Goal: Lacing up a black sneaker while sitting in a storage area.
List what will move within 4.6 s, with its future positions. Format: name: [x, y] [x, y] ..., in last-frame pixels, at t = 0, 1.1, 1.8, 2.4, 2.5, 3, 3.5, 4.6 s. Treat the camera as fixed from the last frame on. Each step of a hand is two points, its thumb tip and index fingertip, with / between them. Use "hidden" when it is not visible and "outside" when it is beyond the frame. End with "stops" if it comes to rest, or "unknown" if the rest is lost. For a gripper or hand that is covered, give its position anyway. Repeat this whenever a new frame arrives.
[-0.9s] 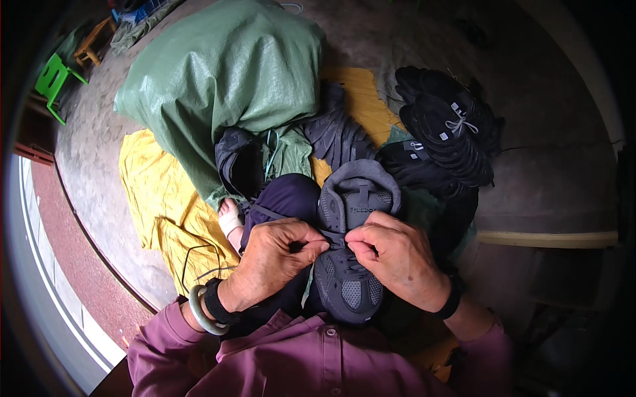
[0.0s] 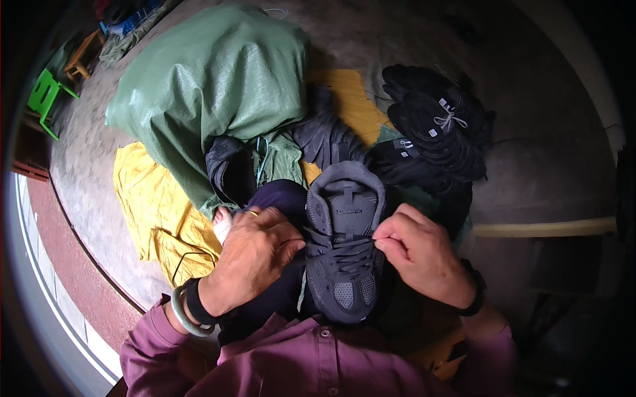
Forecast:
black flat shoelace: [340, 246] [337, 232] [332, 239] [334, 247] [336, 247] [332, 245] [346, 243] [357, 235]
left hand: [300, 245]/[295, 239] [315, 215]/[309, 210] [328, 242]/[327, 237] [330, 251]/[329, 244] [337, 252]/[333, 245] [328, 249]/[326, 242] [332, 248]/[331, 245] [292, 260]/[295, 251]
right hand: [378, 242]/[385, 238] [343, 212]/[341, 181] [355, 215]/[344, 193] [359, 222]/[347, 198] [357, 221]/[345, 199] [367, 217]/[363, 187] [366, 244]/[366, 238] [462, 204]/[455, 198]

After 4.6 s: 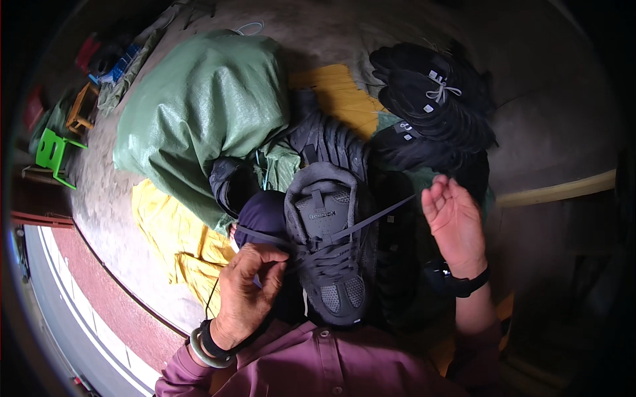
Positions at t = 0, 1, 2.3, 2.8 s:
black flat shoelace: [338, 235] [336, 236] [349, 240] [318, 245]
left hand: [280, 267]/[279, 259] [302, 274]/[289, 262] [288, 256]/[285, 237] [277, 240]/[274, 231]
right hand: [456, 181]/[446, 177] [469, 168]/[464, 166] [561, 136]/[559, 130] [381, 211]/[377, 212]

